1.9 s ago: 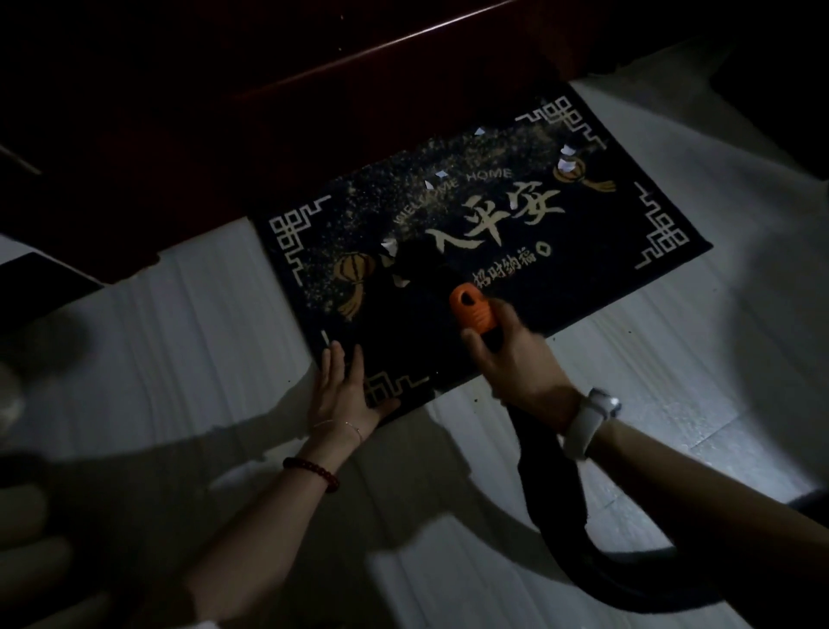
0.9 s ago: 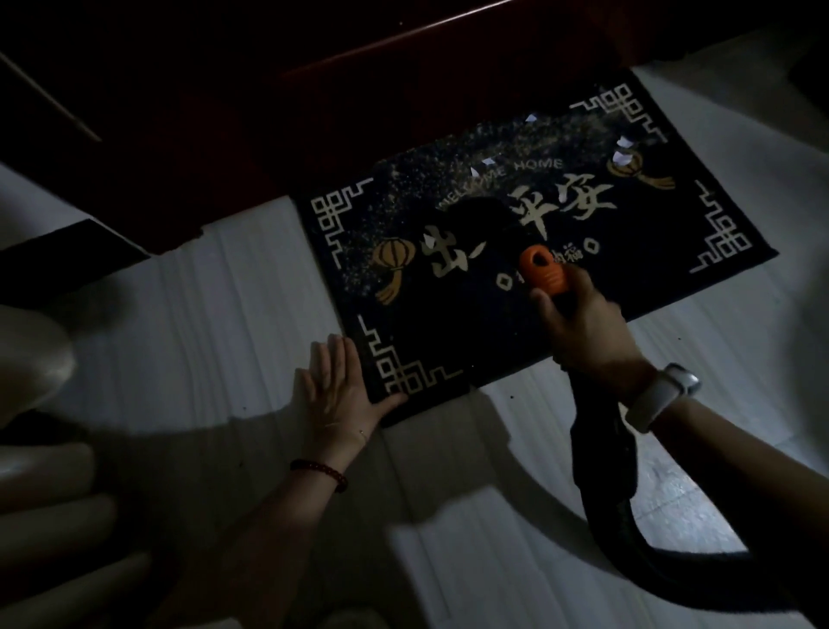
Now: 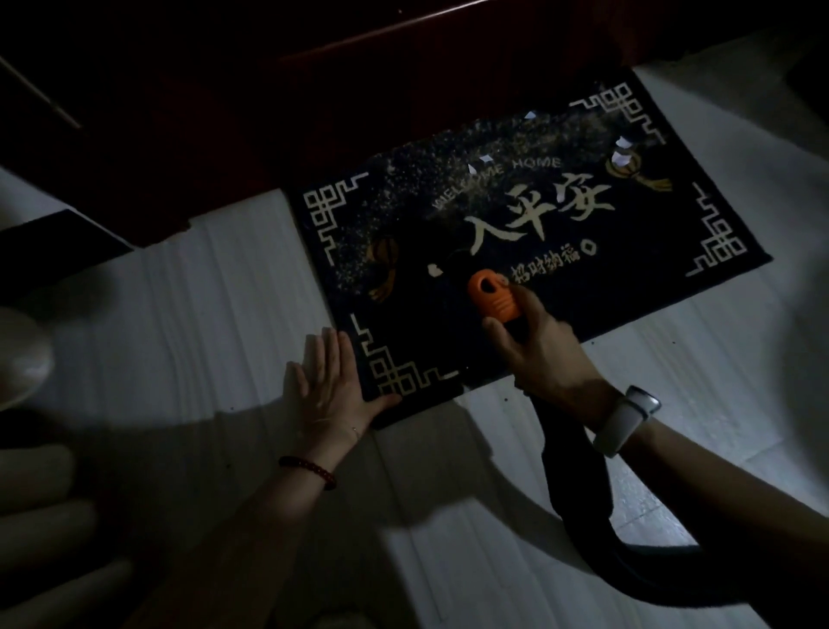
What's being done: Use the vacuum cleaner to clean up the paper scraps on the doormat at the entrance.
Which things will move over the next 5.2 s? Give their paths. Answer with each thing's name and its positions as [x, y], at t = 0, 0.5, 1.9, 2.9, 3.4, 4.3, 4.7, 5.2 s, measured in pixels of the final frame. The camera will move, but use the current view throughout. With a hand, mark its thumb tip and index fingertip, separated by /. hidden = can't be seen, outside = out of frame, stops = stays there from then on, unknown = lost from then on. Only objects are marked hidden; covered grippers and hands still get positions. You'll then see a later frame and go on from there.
vacuum cleaner hose with orange and black handle: [496, 300] [478, 299] [468, 400] [548, 385] [401, 274] [393, 256] [441, 318] [419, 254]
left hand: [399, 391]/[338, 328] [403, 392]/[348, 317] [395, 392]/[341, 323] [385, 402]/[340, 326] stops
right hand: [485, 316]/[502, 277] [468, 317]/[490, 274] [456, 424]/[469, 365] [537, 401]/[555, 354] [397, 289]/[416, 237] [387, 271]/[408, 229] [431, 333]/[447, 295] [409, 268]/[430, 246]

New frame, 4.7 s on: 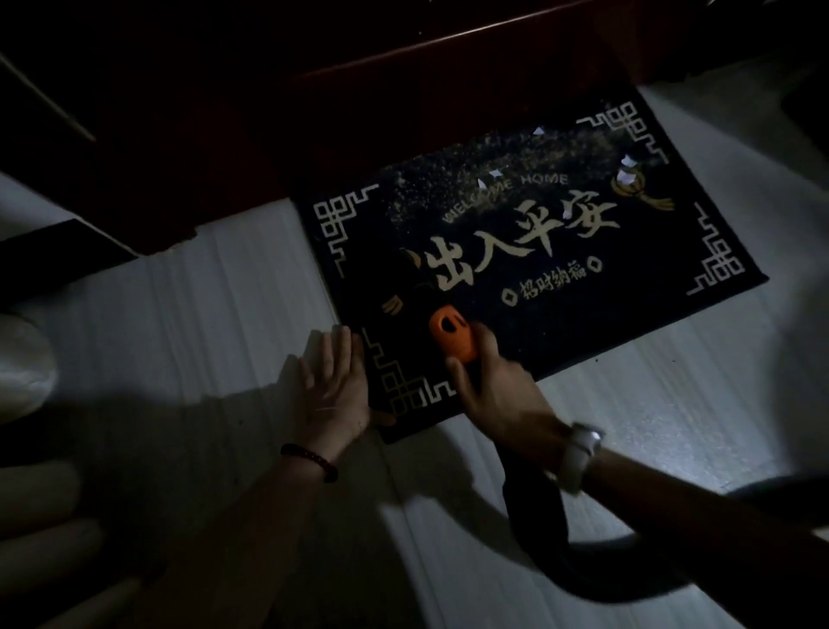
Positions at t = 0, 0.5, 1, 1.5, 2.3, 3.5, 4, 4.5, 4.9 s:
vacuum cleaner hose with orange and black handle: [456, 338] [434, 274] [436, 281] [438, 236] [412, 256] [524, 207] [483, 235] [470, 264] [452, 281]
black doormat with gold lettering: [523, 246] [523, 246] [523, 246] [523, 246] [523, 246] [539, 278] [537, 275] [536, 267] [536, 267]
left hand: [397, 412]/[352, 327] [395, 415]/[352, 328] [394, 416]/[351, 330] [394, 415]/[352, 328] [394, 413]/[353, 327] [399, 437]/[360, 348] stops
right hand: [447, 355]/[461, 315] [426, 288]/[444, 265] [433, 296]/[440, 308] [430, 249]/[447, 267] [417, 270]/[434, 274] [516, 212]/[523, 231] [479, 245]/[487, 259] [465, 278]/[480, 291] [450, 297]/[467, 309]

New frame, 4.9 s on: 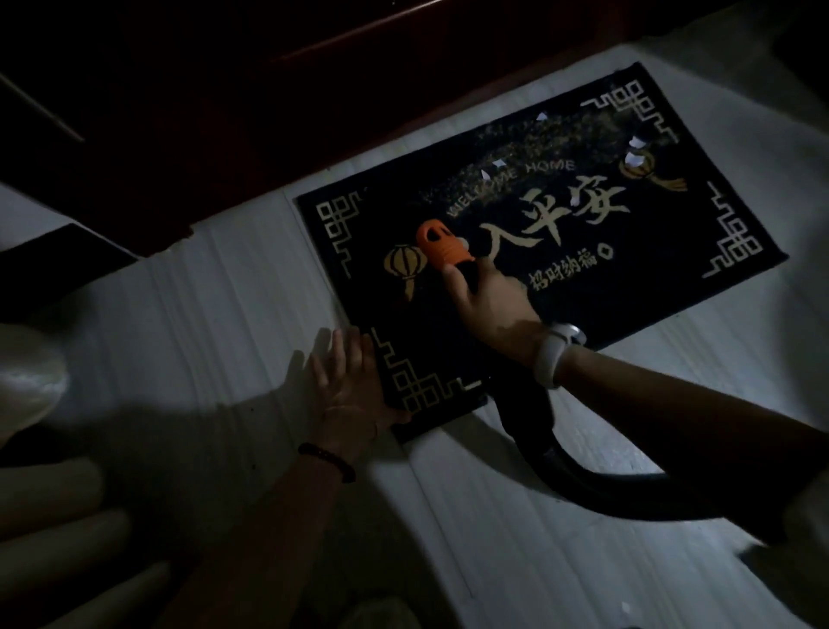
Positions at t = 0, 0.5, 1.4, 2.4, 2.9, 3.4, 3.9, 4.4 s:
vacuum cleaner hose with orange and black handle: [446, 250] [501, 235] [531, 296] [531, 263] [539, 206] [523, 190] [536, 206] [581, 245]
left hand: [409, 410]/[361, 328] [409, 413]/[362, 328] [409, 406]/[361, 326] [446, 344]/[405, 279] stops
right hand: [444, 265]/[462, 277] [501, 252]/[508, 267] [529, 312]/[534, 328] [528, 279]/[531, 289] [533, 221]/[540, 238] [521, 205]/[531, 224] [531, 220]/[539, 241] [579, 260]/[581, 280]

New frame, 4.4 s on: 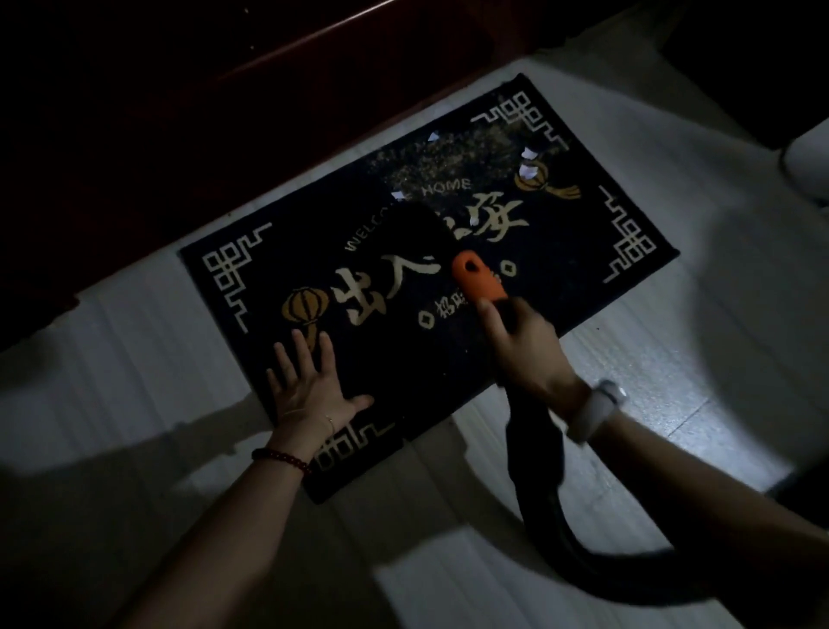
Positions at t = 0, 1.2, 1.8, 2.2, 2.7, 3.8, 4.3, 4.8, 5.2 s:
vacuum cleaner hose with orange and black handle: [481, 283] [521, 302] [594, 275] [651, 230] [650, 180] [527, 146] [522, 126] [535, 110] [546, 125]
left hand: [373, 392]/[322, 328] [373, 392]/[321, 329] [371, 394]/[320, 330] [417, 309]/[367, 252] [469, 277]/[437, 231] [477, 298]/[430, 228] [482, 297]/[432, 228] [484, 294]/[432, 228] [476, 297]/[429, 227]
right hand: [479, 299]/[488, 317] [517, 318]/[520, 337] [593, 287]/[589, 303] [648, 243]/[639, 266] [645, 191]/[652, 216] [522, 158]/[531, 177] [518, 135]/[524, 155] [529, 115]/[529, 142] [545, 130]/[547, 153]

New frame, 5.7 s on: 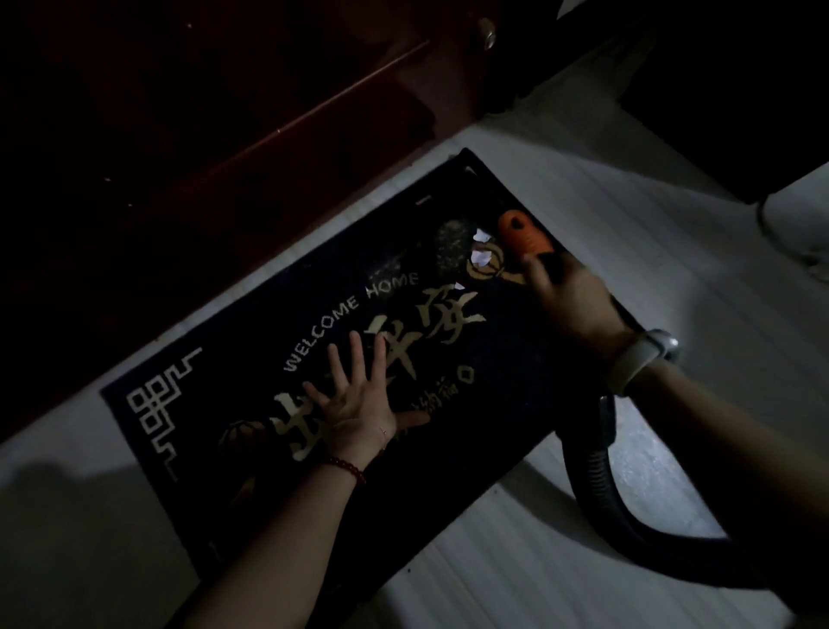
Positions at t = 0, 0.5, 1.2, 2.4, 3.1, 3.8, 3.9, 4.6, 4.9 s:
vacuum cleaner hose with orange and black handle: [526, 240] [544, 254] [598, 283] [528, 301] [562, 339] [614, 325] [626, 331] [659, 393] [674, 381]
right hand: [525, 253]/[537, 263] [539, 267]/[549, 281] [595, 290]/[583, 310] [522, 323]/[535, 335] [560, 360]/[565, 366] [612, 340]/[609, 348] [619, 349]/[618, 361] [649, 416]/[657, 430] [670, 402]/[663, 421]

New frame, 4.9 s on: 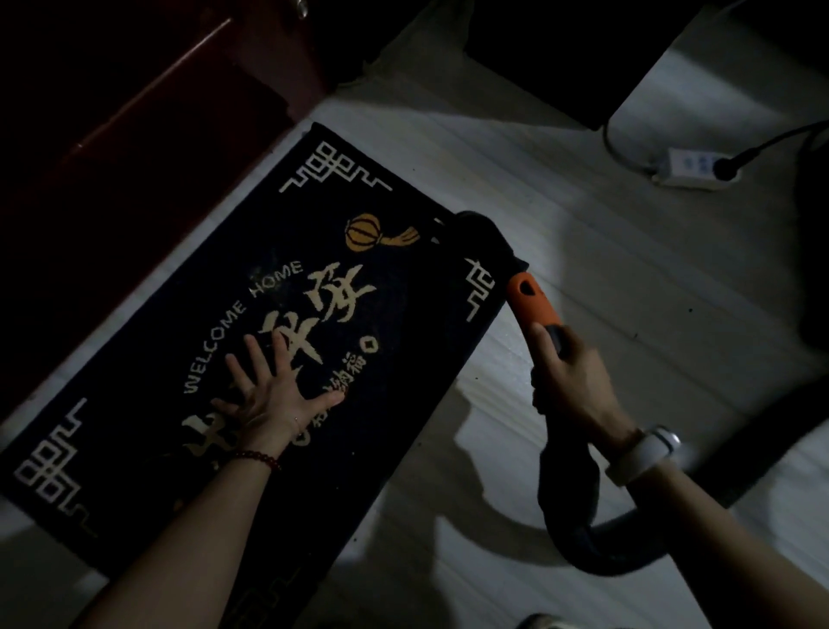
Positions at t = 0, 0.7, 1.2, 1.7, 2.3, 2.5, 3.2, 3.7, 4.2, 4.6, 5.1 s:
vacuum cleaner hose with orange and black handle: [534, 306] [496, 346] [413, 334] [403, 279] [362, 285] [401, 249] [294, 293] [330, 246] [282, 291] [310, 257] [320, 242]
left hand: [348, 396]/[278, 332] [349, 395]/[279, 331] [337, 398]/[275, 332] [311, 413]/[225, 361] [304, 415]/[223, 359] [305, 415]/[223, 359] [284, 421]/[226, 360] [271, 436]/[203, 385] stops
right hand: [531, 325]/[534, 343] [491, 369]/[503, 384] [413, 356]/[436, 356] [403, 299]/[422, 303] [366, 301]/[384, 309] [399, 265]/[416, 272] [294, 318]/[323, 306] [328, 261]/[347, 257] [285, 312]/[305, 312] [311, 269]/[332, 283] [315, 260]/[337, 259]

